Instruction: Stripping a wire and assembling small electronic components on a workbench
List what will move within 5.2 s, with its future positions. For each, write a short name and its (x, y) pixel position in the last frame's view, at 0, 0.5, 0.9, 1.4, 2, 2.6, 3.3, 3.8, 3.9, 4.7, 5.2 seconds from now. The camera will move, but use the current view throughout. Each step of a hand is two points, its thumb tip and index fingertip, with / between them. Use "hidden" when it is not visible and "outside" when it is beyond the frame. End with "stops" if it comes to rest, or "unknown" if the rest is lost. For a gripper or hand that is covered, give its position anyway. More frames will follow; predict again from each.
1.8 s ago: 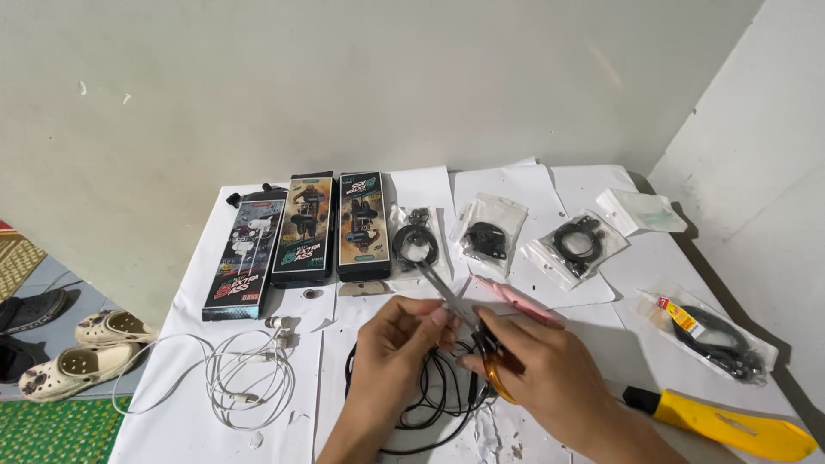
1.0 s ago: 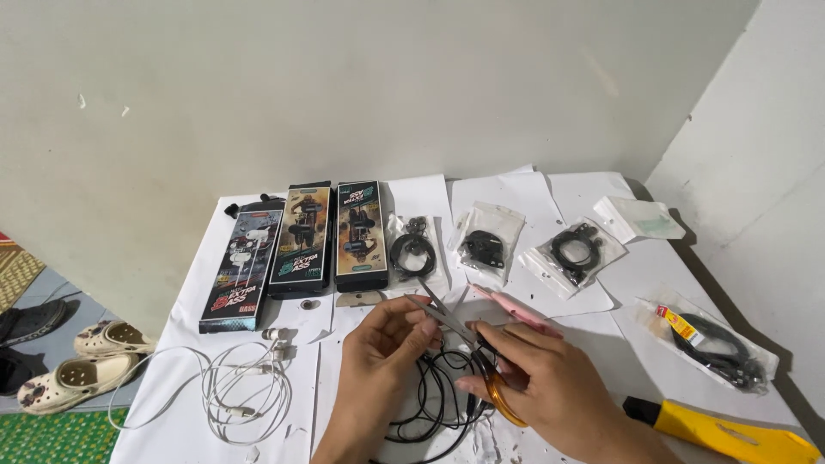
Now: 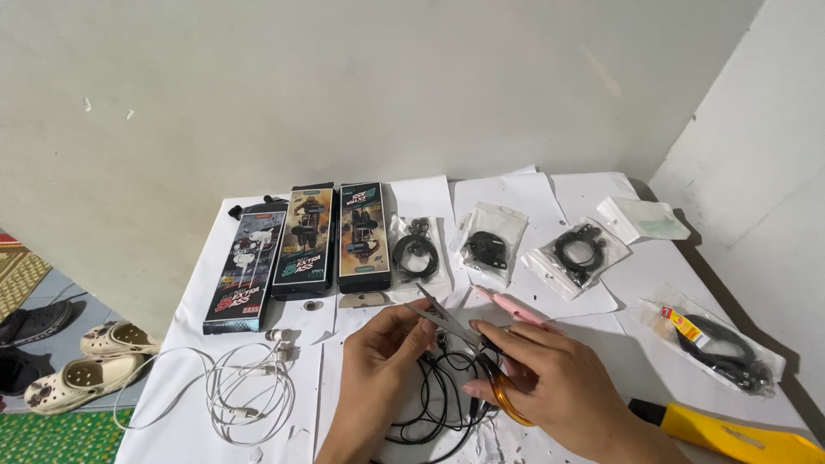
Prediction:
left hand: (430, 323)/(434, 314) (431, 322)/(433, 323) (422, 319)/(434, 303) (430, 327)/(442, 312) (437, 333)/(440, 324) (434, 328)/(444, 325) (433, 324)/(445, 329) (424, 317)/(437, 328) (427, 316)/(438, 333) (430, 322)/(448, 335) (430, 327)/(444, 301)

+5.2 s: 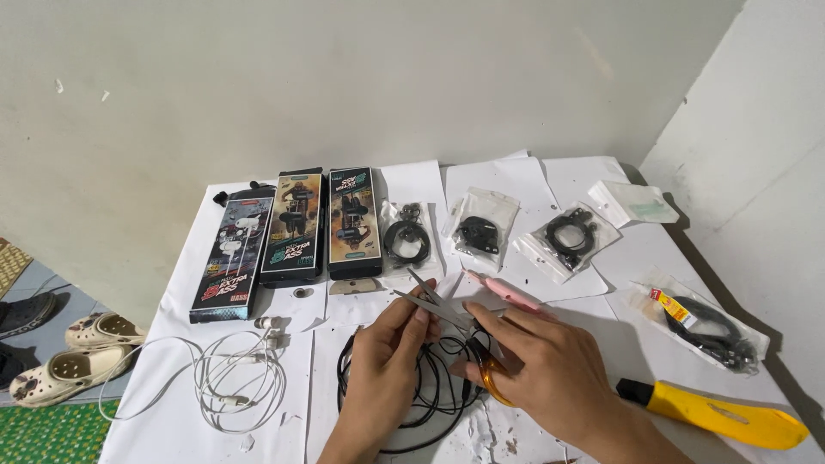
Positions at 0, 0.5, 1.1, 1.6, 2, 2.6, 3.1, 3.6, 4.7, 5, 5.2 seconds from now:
left hand: (422, 312)/(436, 286) (424, 309)/(434, 280) (425, 310)/(438, 286) (426, 310)/(438, 282) (423, 312)/(427, 299) (423, 310)/(412, 272) (432, 317)/(434, 285) (425, 313)/(423, 277) (434, 315)/(452, 317) (436, 313)/(454, 324) (437, 314)/(453, 327)
right hand: (467, 366)/(472, 303) (454, 373)/(468, 308) (456, 370)/(470, 310) (457, 365)/(471, 308) (455, 377)/(470, 301) (459, 368)/(472, 302) (465, 368)/(466, 300) (462, 371)/(466, 300) (465, 363)/(471, 322) (474, 356)/(480, 306) (471, 357)/(476, 311)

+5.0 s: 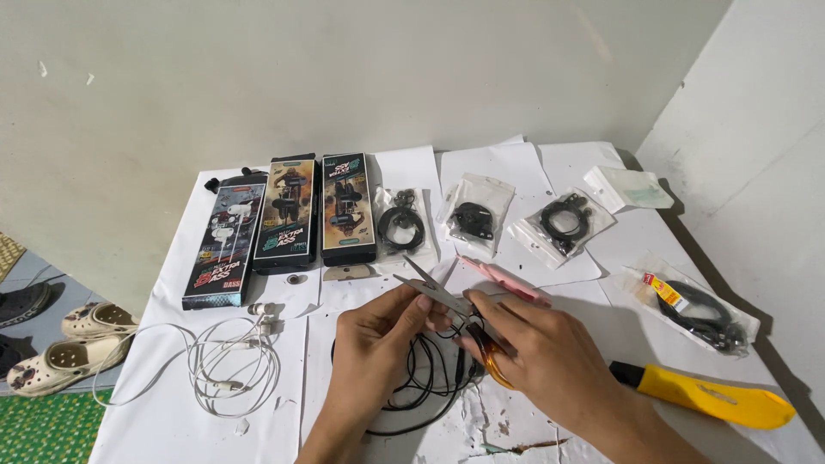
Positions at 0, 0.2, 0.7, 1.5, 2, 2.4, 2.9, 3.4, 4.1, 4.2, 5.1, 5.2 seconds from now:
small silver earbud piece: (427, 293) (429, 294) (433, 300) (432, 307) (432, 304) (435, 303) (437, 310) (423, 294) stops
left hand: (427, 297)/(446, 308) (428, 298)/(445, 311) (433, 306)/(449, 314) (431, 311)/(444, 328) (434, 315)/(442, 331) (431, 319)/(445, 308) (436, 318)/(446, 330) (425, 306)/(433, 279) (429, 304)/(443, 308) (429, 303)/(441, 319) (427, 305)/(438, 291) (426, 307)/(437, 286)
right hand: (466, 340)/(472, 291) (462, 341)/(468, 295) (458, 361)/(466, 284) (460, 364)/(469, 292) (465, 352)/(472, 311) (458, 367)/(469, 290) (460, 366)/(474, 306) (466, 352)/(482, 297) (453, 364)/(465, 293) (454, 364)/(465, 294) (454, 358)/(467, 298) (460, 361)/(470, 292)

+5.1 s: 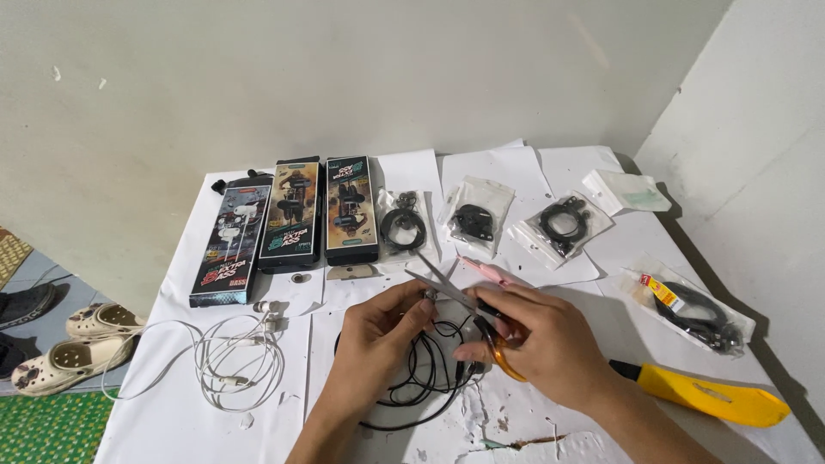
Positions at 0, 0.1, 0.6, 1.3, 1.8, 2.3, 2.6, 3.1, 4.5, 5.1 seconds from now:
orange-handled scissors: (478, 312) (477, 311) (482, 318) (481, 315) (525, 284) (550, 270) (547, 282) stops
small silver earbud piece: (429, 295) (428, 296) (427, 297) (423, 290) (399, 273) (371, 263) (358, 262) (364, 266) (410, 284) (408, 284)
left hand: (427, 304)/(438, 290) (426, 306)/(438, 285) (425, 302)/(428, 324) (412, 295)/(429, 274) (390, 285)/(407, 255) (368, 268)/(378, 269) (351, 268)/(362, 258) (364, 277)/(369, 258) (409, 298)/(408, 280) (413, 298)/(405, 286)
right hand: (454, 356)/(467, 297) (460, 359)/(469, 291) (467, 355)/(476, 298) (462, 359)/(467, 300) (530, 318)/(526, 252) (569, 291)/(557, 266) (575, 291)/(549, 270) (413, 323)/(425, 301) (452, 291)/(442, 281) (442, 338)/(438, 327)

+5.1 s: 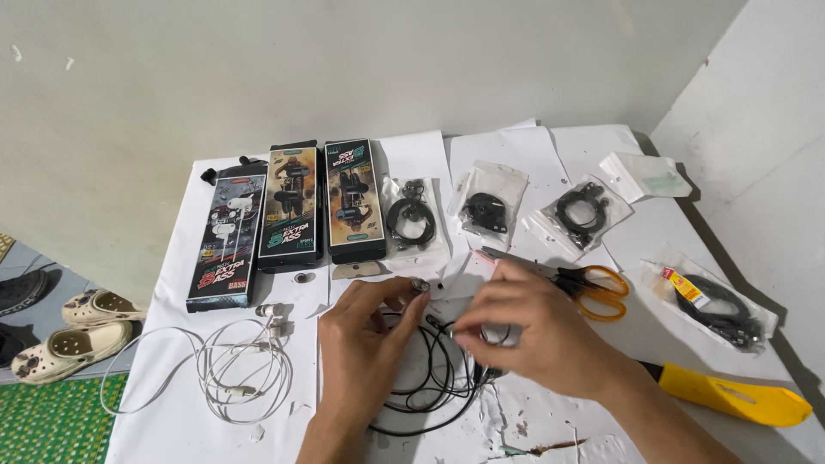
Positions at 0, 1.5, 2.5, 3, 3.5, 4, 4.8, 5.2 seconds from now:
small silver earbud piece: (420, 286) (444, 297) (443, 303) (443, 302) (435, 295) (444, 293) (454, 310) (457, 317)
left hand: (425, 301)/(417, 289) (447, 313)/(449, 294) (439, 302)/(448, 307) (439, 302)/(450, 302) (431, 292)/(440, 291) (438, 299)/(445, 295) (457, 327)/(461, 287) (457, 330)/(457, 301)
right hand: (457, 343)/(452, 331) (458, 304)/(447, 286) (454, 310)/(451, 300) (451, 311)/(447, 296) (433, 313)/(443, 287) (445, 298)/(448, 288) (467, 329)/(452, 301) (472, 330)/(447, 302)

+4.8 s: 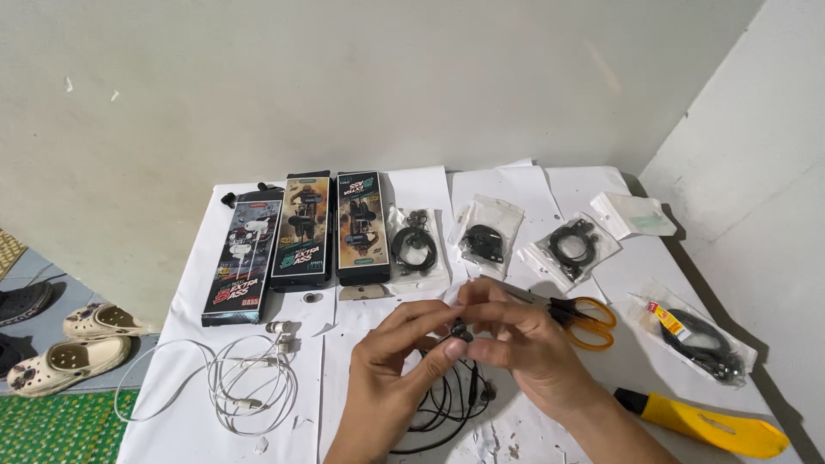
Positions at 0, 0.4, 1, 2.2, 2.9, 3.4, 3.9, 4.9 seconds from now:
small silver earbud piece: (456, 331) (459, 339) (445, 323) (447, 326) (450, 318) (453, 324) (459, 337) (436, 313)
left hand: (459, 346)/(464, 310) (459, 350)/(459, 323) (444, 331)/(442, 309) (454, 341)/(443, 311) (450, 332)/(453, 302) (444, 332)/(452, 309) (450, 343)/(458, 322) (428, 325)/(431, 308)
right hand: (468, 350)/(455, 324) (472, 352)/(450, 324) (457, 339)/(456, 322) (465, 326)/(458, 323) (464, 325)/(457, 328) (459, 334)/(450, 313) (463, 349)/(463, 328) (483, 337)/(484, 313)

